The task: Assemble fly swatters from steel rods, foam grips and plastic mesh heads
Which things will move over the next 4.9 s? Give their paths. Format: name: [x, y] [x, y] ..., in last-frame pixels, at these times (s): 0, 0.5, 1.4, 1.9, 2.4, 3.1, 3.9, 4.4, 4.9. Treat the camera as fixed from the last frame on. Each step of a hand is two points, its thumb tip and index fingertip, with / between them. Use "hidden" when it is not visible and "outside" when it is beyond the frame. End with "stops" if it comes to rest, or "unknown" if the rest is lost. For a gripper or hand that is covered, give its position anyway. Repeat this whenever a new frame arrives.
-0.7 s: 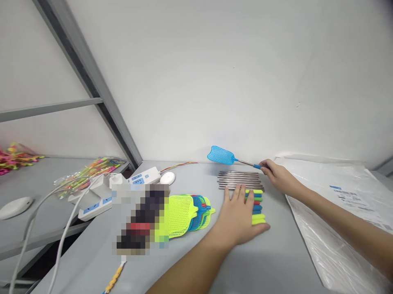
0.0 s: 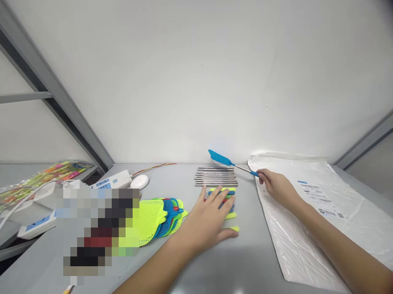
blue plastic mesh head: [220, 158] [222, 165] [225, 168] [220, 157] [206, 179] [210, 209] [173, 189] [157, 180] [165, 188]
blue foam grip: [260, 176] [264, 178] [267, 177] [264, 175] [262, 186] [277, 202] [313, 188] hidden hidden
steel rod: [242, 168] [246, 173] [249, 175] [246, 168] [239, 182] [244, 203] [281, 183] [253, 194] [247, 196]
stack of colored mesh heads: [155, 219] [155, 220] [175, 192] [168, 193] stops
left hand: [241, 238]/[237, 201] [195, 254]/[194, 201] [185, 205]/[181, 177] [207, 195]/[206, 180] [199, 195]/[202, 194] [208, 190]/[206, 192] unknown
right hand: [260, 174]/[257, 178] [266, 177]/[261, 180] [267, 177]/[262, 179] [265, 176]/[260, 175] [254, 187]/[253, 186] [243, 205]/[243, 203] [275, 184]/[267, 186] [255, 196]/[250, 195] [251, 199]/[246, 198]

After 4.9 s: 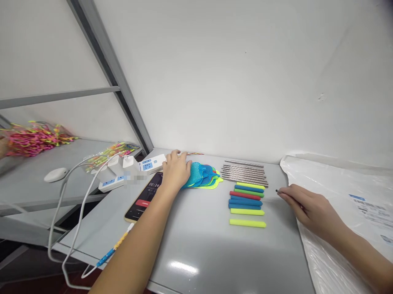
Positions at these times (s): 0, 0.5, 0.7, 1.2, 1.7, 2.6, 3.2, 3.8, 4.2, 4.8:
blue plastic mesh head: [194, 173] [187, 173] [185, 173] [188, 175] stops
blue foam grip: hidden hidden hidden [320, 210] [312, 210] [277, 206] [288, 211] [272, 200] [269, 205] [286, 211]
steel rod: [282, 193] [282, 193] [281, 194] [275, 197] [265, 199] [254, 201] [258, 217] [251, 201] [252, 202] [266, 218]
left hand: [191, 161]/[188, 154] [214, 173]/[208, 163] [215, 172]/[211, 163] [239, 184]/[240, 178] [254, 198]/[247, 200] [264, 207]/[250, 210] [275, 209]/[256, 224] [261, 206]/[250, 208] [259, 208]/[247, 213] [273, 207]/[254, 224]
right hand: [284, 198]/[278, 196] [285, 198]/[279, 196] [285, 199]/[278, 197] [278, 201]/[272, 199] [273, 204]/[277, 202] [276, 211]/[284, 211] [288, 199]/[295, 205] [277, 196]/[279, 201] [269, 210]/[268, 209] [286, 203]/[282, 208]

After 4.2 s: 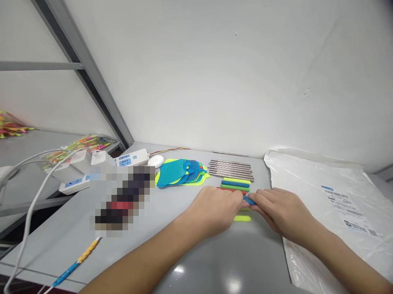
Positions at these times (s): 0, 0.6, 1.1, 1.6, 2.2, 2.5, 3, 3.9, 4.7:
blue foam grip: [254, 202] [271, 207] [263, 199] [262, 199] [269, 202] [286, 193] [251, 206] [234, 215] [235, 220]
steel rod: [238, 198] [250, 215] [245, 198] [244, 198] [243, 211] [248, 200] [227, 180] [230, 191] [236, 199]
left hand: [245, 205]/[233, 210] [259, 204]/[239, 223] [248, 202]/[239, 204] [242, 202]/[236, 211] [252, 205]/[243, 224] [239, 201]/[235, 218] [226, 190]/[217, 195] [223, 218]/[219, 207] [228, 236]/[216, 212]
right hand: [254, 206]/[253, 204] [271, 198]/[267, 203] [258, 198]/[255, 191] [257, 197]/[256, 193] [265, 193]/[261, 198] [279, 187]/[275, 186] [253, 209]/[250, 208] [236, 219]/[238, 213] [254, 171]/[252, 173]

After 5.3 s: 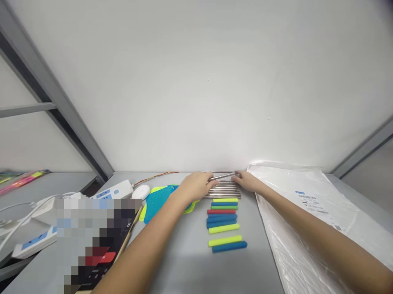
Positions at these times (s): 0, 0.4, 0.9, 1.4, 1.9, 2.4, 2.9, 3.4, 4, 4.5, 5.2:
bunch of colored foam grips: [223, 220] [223, 220] [223, 220] [223, 220] [223, 220] [223, 220] [223, 220] [223, 220] [230, 225] stops
left hand: [216, 181]/[210, 186] [218, 176]/[217, 179] [196, 169]/[196, 173] [200, 173]/[199, 178] [200, 176]/[197, 183] [220, 181]/[217, 178] [222, 186]/[218, 183] [224, 189]/[220, 179] [238, 240]/[232, 207] [240, 263]/[231, 210] [234, 225]/[217, 199]
right hand: [232, 177]/[232, 174] [233, 175]/[233, 172] [234, 174]/[233, 173] [233, 175]/[232, 174] [234, 181]/[234, 180] [225, 183]/[223, 175] [226, 191]/[225, 179] [228, 204]/[224, 185] [233, 222]/[226, 204] [235, 217]/[231, 194] [243, 212]/[242, 198]

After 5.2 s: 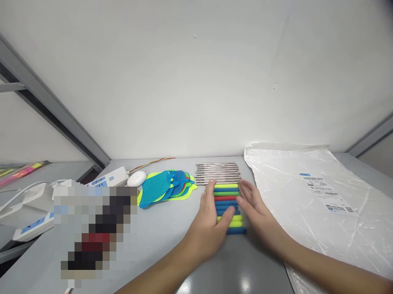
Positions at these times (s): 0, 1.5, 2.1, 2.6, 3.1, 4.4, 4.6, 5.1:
steel rod: [216, 163] [216, 163] [216, 163] [216, 163] [216, 163] [216, 154] [217, 152] [231, 171]
left hand: [230, 207]/[214, 182] [200, 194]/[209, 180] [196, 186]/[205, 180] [198, 183]/[205, 177] [226, 210]/[231, 205] [200, 157]/[199, 153] [201, 155]/[200, 151] [215, 208]/[203, 185]
right hand: [241, 194]/[241, 180] [247, 191]/[248, 182] [247, 189]/[245, 183] [244, 191]/[247, 181] [233, 183]/[231, 176] [229, 155]/[235, 159] [230, 152]/[235, 156] [256, 157]/[258, 163]

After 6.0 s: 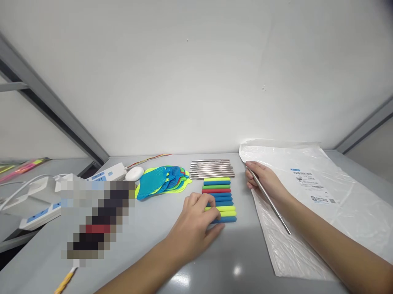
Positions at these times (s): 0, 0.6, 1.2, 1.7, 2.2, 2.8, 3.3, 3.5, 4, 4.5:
blue foam grip: [222, 220] [225, 228] [222, 229] [199, 232] [201, 242] [200, 267] [198, 249] [200, 247] [199, 246] [193, 215]
steel rod: [268, 199] [272, 201] [269, 204] [260, 215] [248, 214] [254, 215] [233, 207] [233, 205] [224, 210] [222, 193]
left hand: [220, 225]/[218, 223] [221, 232]/[219, 229] [226, 232]/[221, 228] [213, 210]/[213, 223] [223, 224]/[227, 245] [237, 252]/[215, 262] [224, 226]/[214, 244] [224, 224]/[217, 242] [220, 215]/[228, 233] [193, 185]/[213, 200]
right hand: [247, 162]/[247, 168] [242, 165]/[243, 172] [237, 172]/[236, 179] [234, 203]/[231, 206] [230, 226]/[226, 227] [221, 289]/[222, 250] [258, 170]/[250, 162] [247, 169]/[244, 178] [232, 185]/[231, 198] [241, 179]/[236, 182]

